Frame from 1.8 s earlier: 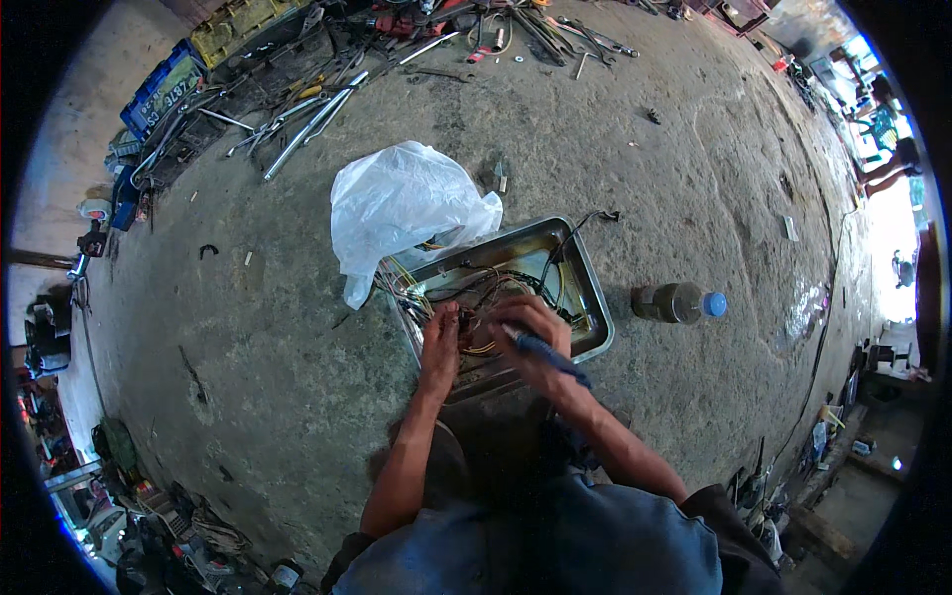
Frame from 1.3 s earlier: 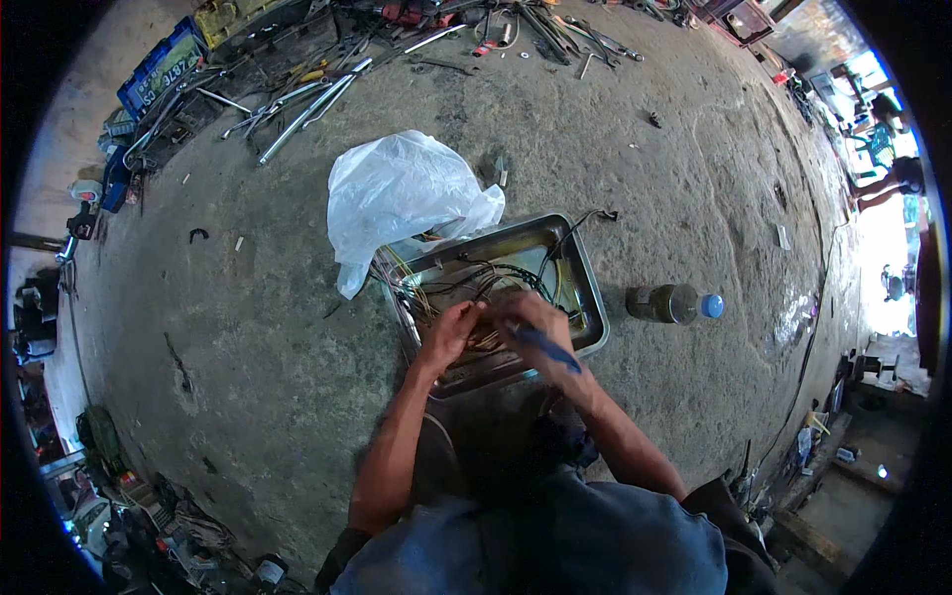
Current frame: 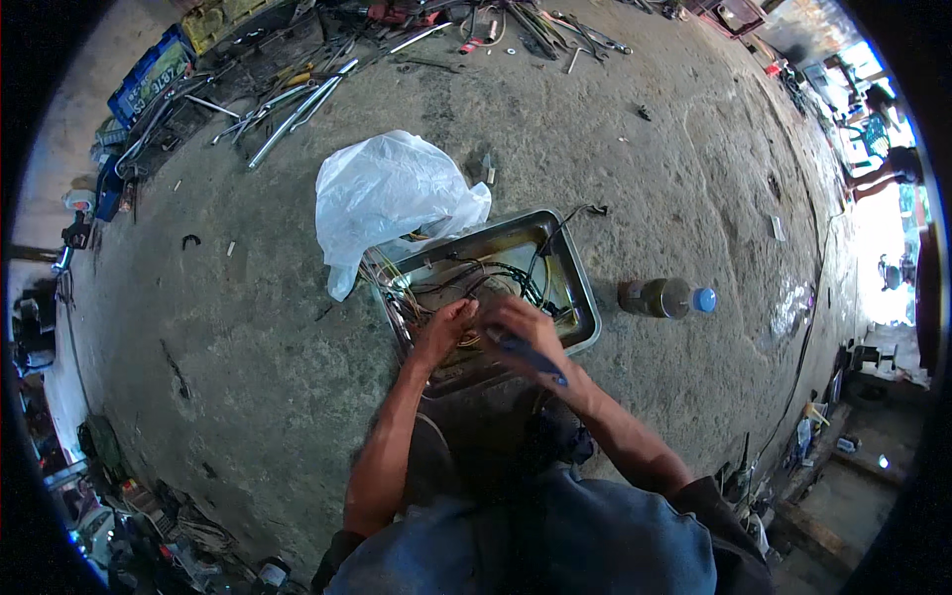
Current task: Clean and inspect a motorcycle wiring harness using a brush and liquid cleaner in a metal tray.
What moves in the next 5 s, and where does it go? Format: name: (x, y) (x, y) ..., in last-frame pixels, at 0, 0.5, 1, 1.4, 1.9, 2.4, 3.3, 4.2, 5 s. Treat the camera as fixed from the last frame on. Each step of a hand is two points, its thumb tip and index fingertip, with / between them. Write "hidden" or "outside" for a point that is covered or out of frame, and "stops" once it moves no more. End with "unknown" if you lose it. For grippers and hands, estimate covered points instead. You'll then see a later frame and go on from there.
blue-handled paintbrush: (521, 350) (539, 330) (568, 353) stops
plastic bottle with blue cap: (665, 297) (665, 297) (665, 297) (665, 297) (638, 300) (509, 387) (525, 381) (525, 385) (516, 384)
left hand: (478, 307)/(483, 315) (465, 295)/(473, 303) (463, 293)/(479, 300) (456, 286)/(479, 288) (448, 273)/(469, 273) (454, 276)/(479, 270) (482, 295)/(492, 276) (501, 295)/(497, 282) (460, 268)/(482, 281)
right hand: (488, 338)/(482, 319) (516, 320)/(517, 300) (577, 359)/(566, 334) (633, 325)/(678, 302) (616, 350)/(633, 309) (503, 402)/(514, 378) (519, 395)/(529, 376) (524, 404)/(528, 385) (516, 405)/(518, 389)

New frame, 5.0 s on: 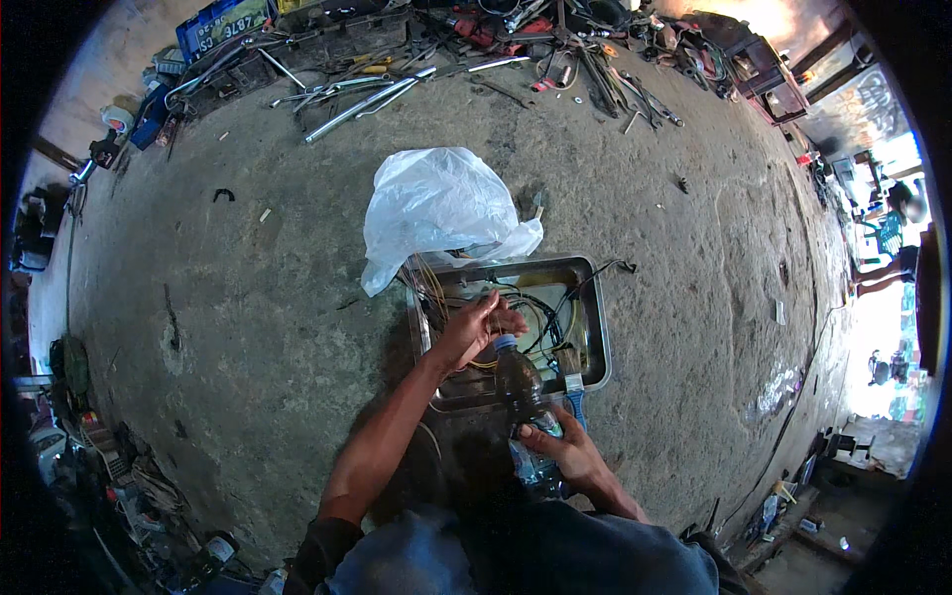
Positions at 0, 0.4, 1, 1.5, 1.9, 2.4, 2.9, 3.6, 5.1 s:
plastic bottle with blue cap: (528, 409) (517, 411) (520, 404) (525, 415) (525, 425) (529, 424) (545, 419) (549, 416) (556, 407)
left hand: (491, 291)/(509, 307) (473, 281)/(499, 291) (481, 282)/(510, 298) (506, 300)/(522, 295) (522, 316)/(515, 332) (515, 330)/(512, 329) (514, 334)/(514, 323) (514, 299)/(505, 291) (486, 327)/(519, 310)
right hand: (523, 428)/(523, 415) (512, 434)/(516, 416) (512, 423)/(514, 408) (517, 439)/(526, 418) (520, 446)/(536, 422) (528, 447)/(538, 429) (539, 439)/(547, 423) (539, 434)/(548, 414) (548, 432)/(561, 409)

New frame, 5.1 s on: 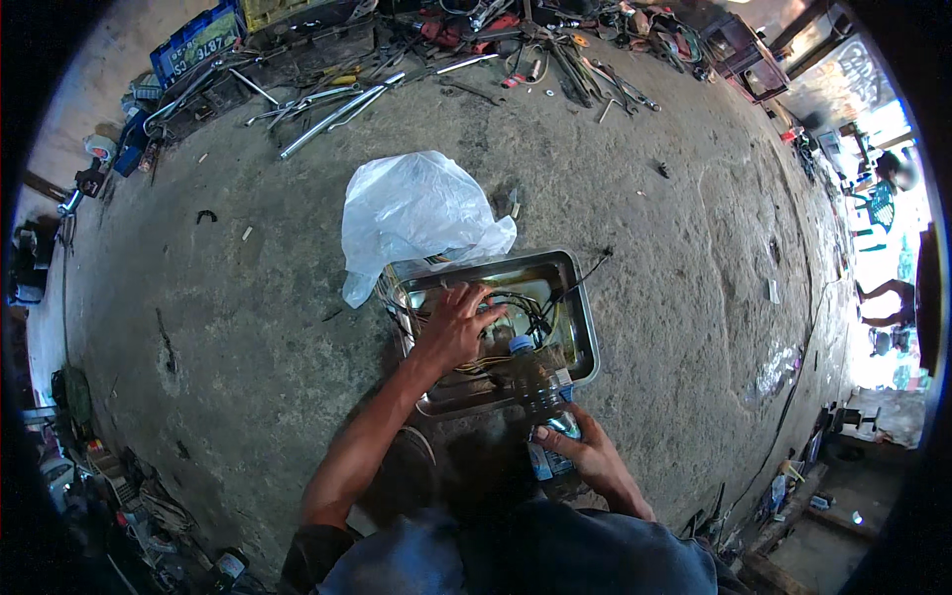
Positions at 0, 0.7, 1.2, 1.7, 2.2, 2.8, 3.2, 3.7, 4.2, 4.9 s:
left hand: (471, 328)/(503, 309) (507, 298)/(486, 295) (499, 343)/(505, 337) (516, 322)/(524, 323) (525, 321)/(531, 312) (525, 312)/(534, 314) (525, 311)/(534, 305) (533, 321)/(519, 304) (532, 320)/(518, 311) (519, 309)/(525, 311)

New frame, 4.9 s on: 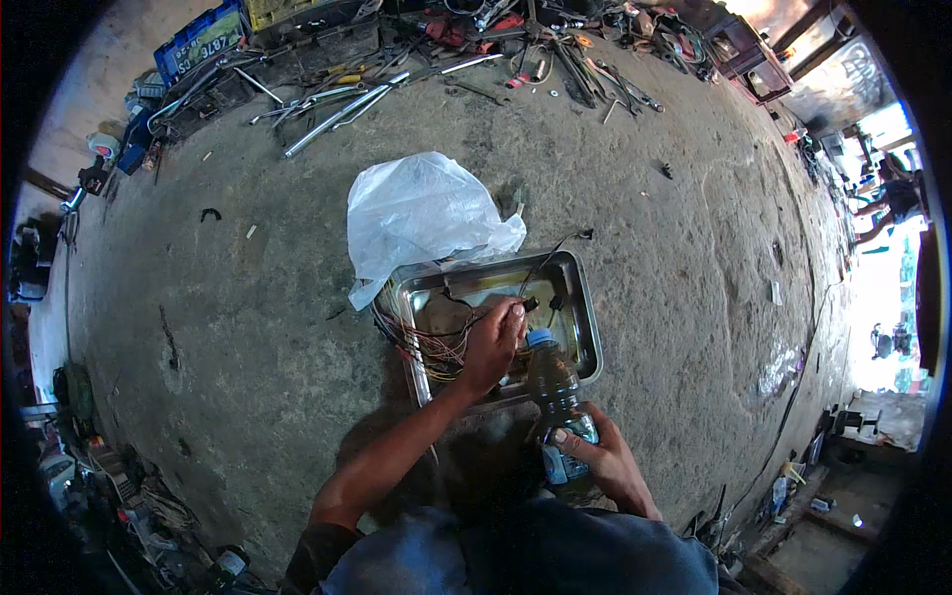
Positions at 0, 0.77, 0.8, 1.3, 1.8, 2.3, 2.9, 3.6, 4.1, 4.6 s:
left hand: (520, 309)/(526, 311) (524, 315)/(520, 305) (524, 315)/(519, 305) (521, 313)/(516, 307) (528, 312)/(522, 310) (515, 301)/(516, 323) (513, 298)/(515, 330) (505, 293)/(524, 326) (516, 304)/(532, 316) (522, 337)/(505, 329)
right hand: (555, 432)/(561, 412) (556, 428)/(560, 408) (556, 428)/(560, 408) (553, 430)/(559, 410) (553, 430)/(559, 408) (554, 429)/(558, 410) (548, 431)/(555, 409) (544, 435)/(549, 411) (540, 433)/(548, 412) (539, 442)/(545, 426)

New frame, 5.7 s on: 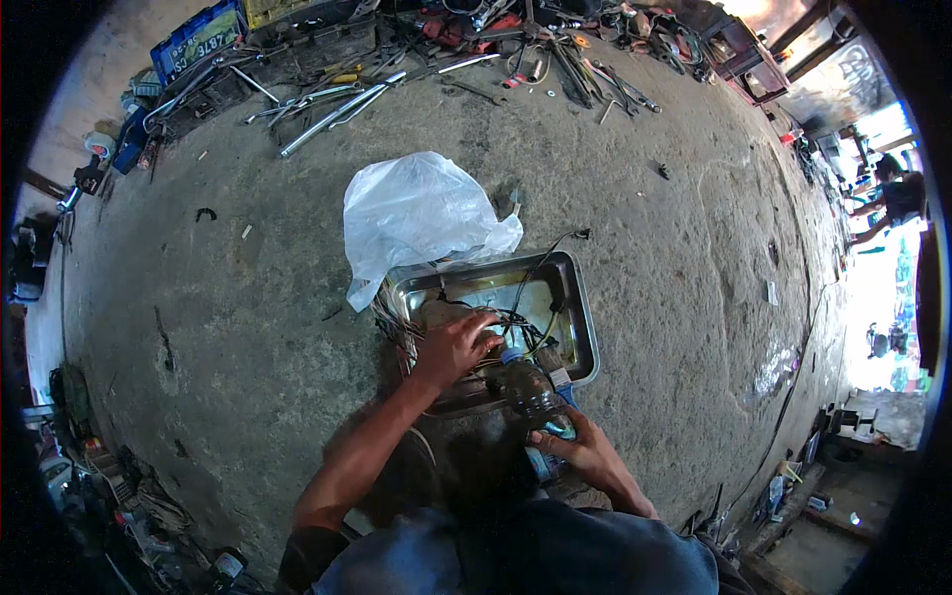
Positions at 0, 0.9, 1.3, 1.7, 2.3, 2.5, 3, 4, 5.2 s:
plastic bottle with blue cap: (538, 406) (523, 408) (506, 413) (516, 406) (521, 402) (519, 408) (525, 409) (501, 431) (484, 416)
left hand: (497, 338)/(495, 319) (427, 335)/(434, 330) (460, 336)/(458, 313) (473, 315)/(470, 308) (437, 303)/(436, 282) (434, 317)/(439, 320) (486, 306)/(476, 303) (440, 347)/(431, 348) (412, 317)/(417, 324)
right hand: (533, 436)/(544, 415) (518, 437)/(529, 413) (503, 443)/(518, 415) (510, 429)/(520, 403) (518, 427)/(523, 412) (517, 434)/(522, 419) (519, 437)/(527, 420) (502, 447)/(508, 430) (483, 448)/(490, 411)

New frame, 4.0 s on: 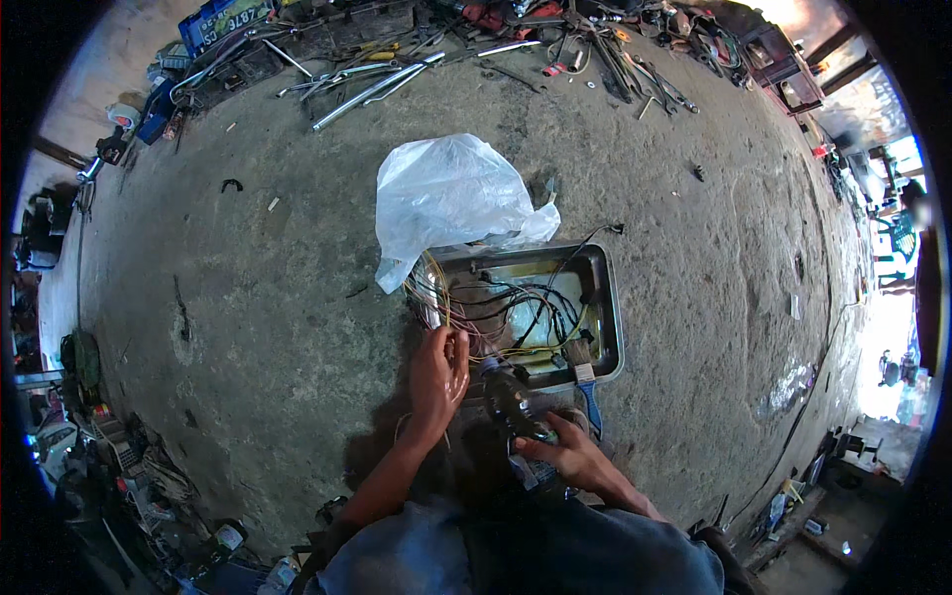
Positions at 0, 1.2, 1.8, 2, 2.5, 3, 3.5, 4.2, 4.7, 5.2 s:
plastic bottle with blue cap: (519, 422) (504, 406) (510, 431) (524, 427) (561, 419) (603, 401) (591, 395) (594, 391) (598, 393) (590, 396)
left hand: (464, 333)/(454, 333) (437, 301)/(442, 308) (446, 320)/(450, 308) (437, 325)/(436, 305) (505, 377)/(509, 351) (539, 353)/(541, 340) (537, 322)/(536, 322) (540, 330)/(541, 316) (548, 330)/(548, 301) (548, 322)/(537, 314)
right hand: (520, 438)/(526, 422) (501, 438)/(510, 401) (509, 456)/(514, 430) (524, 444)/(534, 429) (559, 450)/(578, 424) (621, 442)/(638, 402) (603, 437)/(621, 401) stops

